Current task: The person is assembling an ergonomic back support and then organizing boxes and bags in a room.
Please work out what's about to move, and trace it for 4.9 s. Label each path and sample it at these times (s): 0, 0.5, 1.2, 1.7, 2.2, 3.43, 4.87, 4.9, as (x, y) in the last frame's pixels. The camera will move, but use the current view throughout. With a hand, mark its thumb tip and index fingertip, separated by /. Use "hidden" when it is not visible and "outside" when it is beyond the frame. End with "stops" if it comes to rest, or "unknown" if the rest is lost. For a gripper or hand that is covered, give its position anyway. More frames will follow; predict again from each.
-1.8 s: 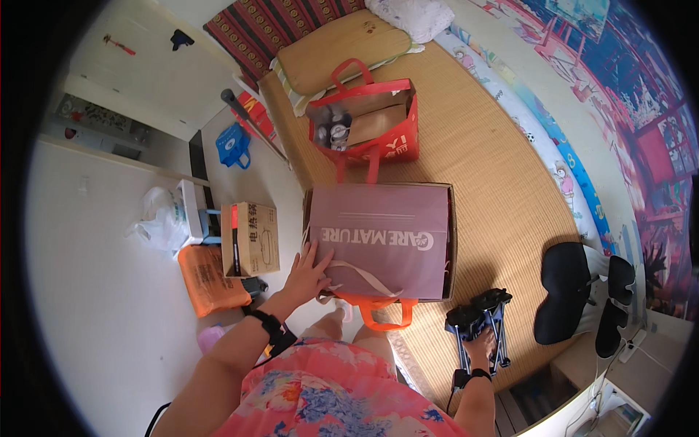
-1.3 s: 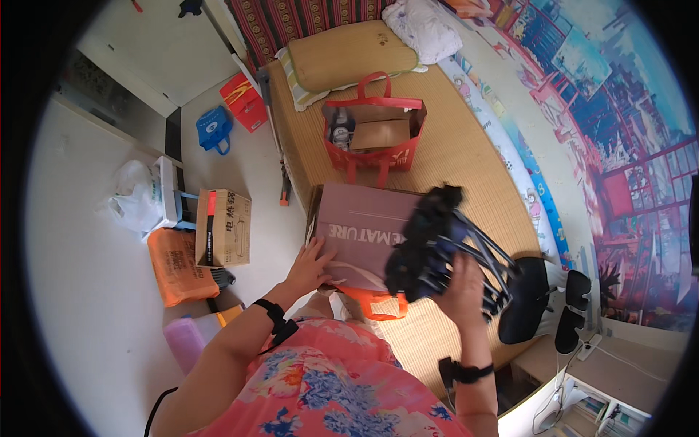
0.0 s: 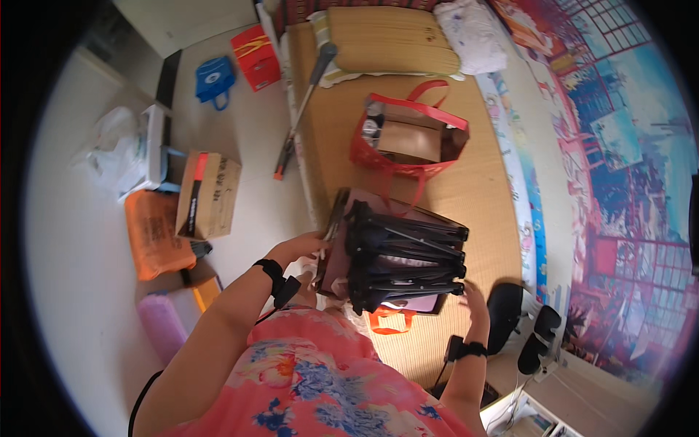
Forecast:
black folding stool: (404, 260) (404, 251) (332, 270) (170, 307) (144, 344) (143, 367) (138, 378) (139, 376)
orange-fruit carton filled with flat bags: (382, 257) (389, 252) (346, 262) (195, 298) (165, 332) (166, 340) (156, 346) (156, 346)
left hand: (332, 244)/(331, 241) (335, 236)/(327, 234) (271, 290)/(273, 288) (182, 365)/(183, 361) (177, 390)/(181, 389) (180, 391)/(190, 387) (170, 396)/(166, 401) (171, 397)/(168, 401)
right hand: (467, 284)/(464, 280) (453, 272)/(449, 264) (419, 254)/(412, 235) (204, 233)/(190, 221) (136, 293)/(136, 291) (117, 310)/(117, 298) (147, 357)/(128, 361) (148, 357)/(128, 362)

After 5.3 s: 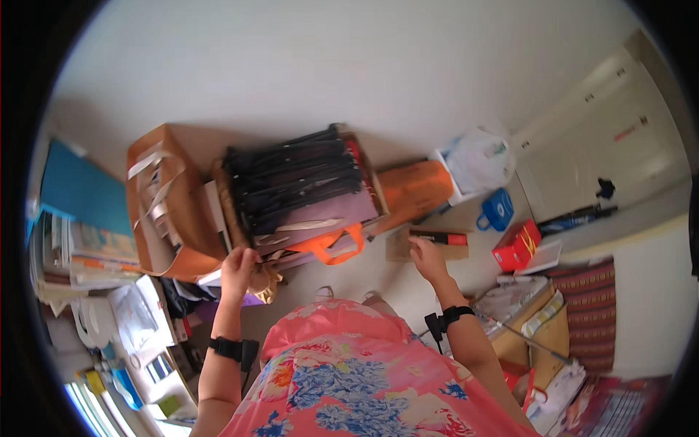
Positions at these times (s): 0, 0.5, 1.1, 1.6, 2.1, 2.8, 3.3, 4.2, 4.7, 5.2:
suitcase in orange cover: (413, 191) (413, 191) (413, 191) (418, 188) (411, 197) (391, 247) (344, 317) (230, 370) (210, 361) (217, 357)
brown cardboard box with black and red insert: (428, 244) (428, 244) (428, 244) (437, 242) (368, 299) stops
left hand: (250, 250)/(255, 256) (379, 252)/(371, 255) (401, 251)/(392, 243) (388, 211)/(372, 197) (398, 228)/(376, 211) (407, 283)/(379, 286) (340, 350)/(319, 363) (354, 399)/(339, 422) unknown
right hand: (411, 254)/(412, 239) (439, 367)/(441, 364) (459, 339)/(458, 337) (458, 239)/(461, 228) (431, 194)/(435, 174) (410, 223)/(396, 200) (376, 293)/(370, 265) (251, 369)/(224, 363) (198, 358)/(178, 349) (218, 359)/(199, 354)

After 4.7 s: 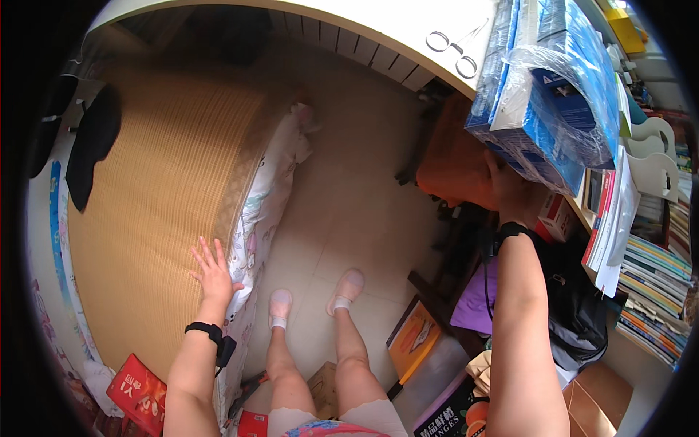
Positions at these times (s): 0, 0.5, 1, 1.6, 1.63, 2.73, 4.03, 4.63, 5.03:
suitcase in orange cover: (464, 158) (464, 182) (481, 185) (496, 168) (494, 168) (493, 166) (501, 170) (467, 136) (448, 97)
right hand: (490, 157)/(521, 148) (464, 185)/(494, 170) (451, 292)/(462, 285) (400, 230)/(405, 231) (403, 231)/(408, 232) (433, 232)/(436, 230) (422, 231)/(424, 229) stops

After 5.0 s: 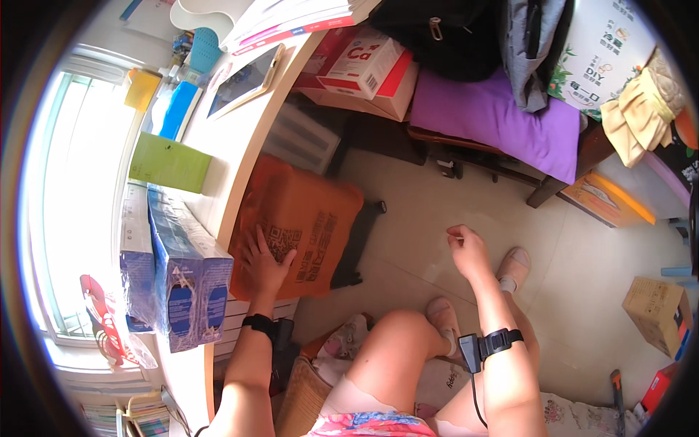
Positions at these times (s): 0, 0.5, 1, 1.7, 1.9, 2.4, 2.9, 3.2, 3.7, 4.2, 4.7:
suitcase in orange cover: (295, 229) (280, 218) (280, 218) (283, 234) (293, 229) (350, 206) (357, 162) (343, 156) (355, 154) (329, 161) (333, 168)
left hand: (286, 247)/(259, 228) (402, 99)/(360, 93) (410, 89)/(390, 89) (213, 267)/(211, 265) (230, 272)/(241, 269) (333, 293)/(310, 243) (379, 207)/(358, 159) (343, 189)/(324, 144) (405, 197)/(414, 165) (371, 215)/(376, 214) (368, 222)/(371, 220)
right hand: (452, 237)/(452, 233) (452, 231)/(451, 226) (469, 236)/(468, 232) (454, 233)/(454, 228) (456, 234)/(456, 230) (441, 233)/(443, 233) (403, 231)/(409, 212) (421, 241)/(425, 236) (445, 247)/(451, 241) (475, 254)/(478, 247) (438, 210)/(438, 209)

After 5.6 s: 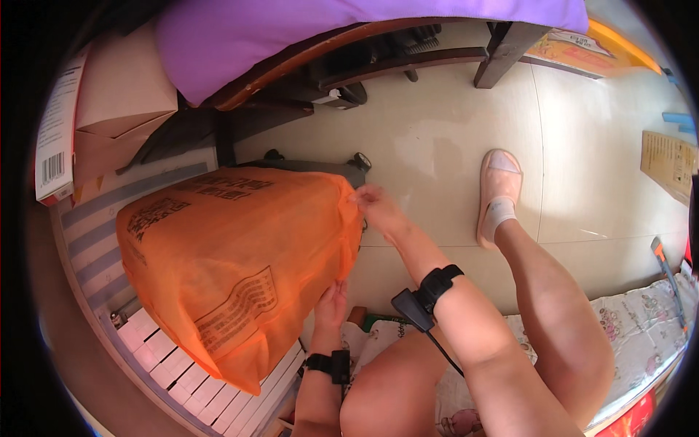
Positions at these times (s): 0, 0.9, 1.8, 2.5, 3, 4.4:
suitcase in orange cover: (240, 268) (245, 263) (231, 223) (180, 205) (184, 201) (189, 191)
left hand: (331, 282)/(328, 274) (341, 282)/(339, 270) (207, 324)/(199, 306) (190, 221)/(138, 215) (191, 227)/(140, 216) (207, 236)/(143, 213)
right hand: (348, 198)/(352, 200) (358, 176)/(358, 187) (370, 171)/(378, 160) (446, 297)/(443, 286) (428, 292)/(427, 282) (400, 317)/(400, 305)

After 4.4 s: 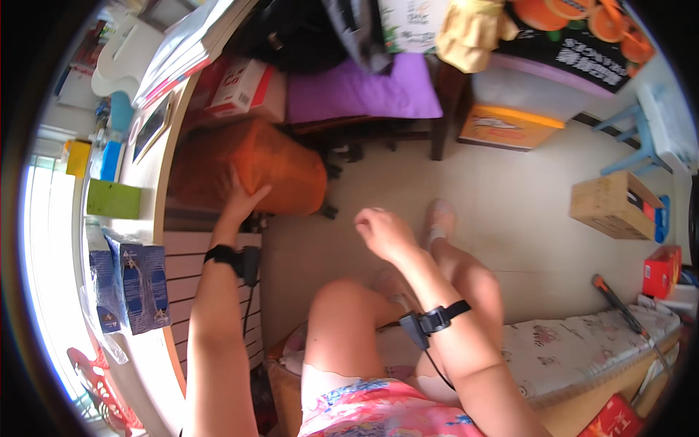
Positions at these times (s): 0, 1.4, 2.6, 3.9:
brown cardboard box with black and red insert: (615, 205) (615, 205) (618, 213) (622, 149)
left hand: (264, 190)/(232, 160) (559, 246)/(556, 230) (604, 188)/(592, 196) (639, 216)/(626, 216)
right hand: (362, 225)/(362, 223) (544, 371)/(544, 371) (582, 373)/(580, 374) unknown

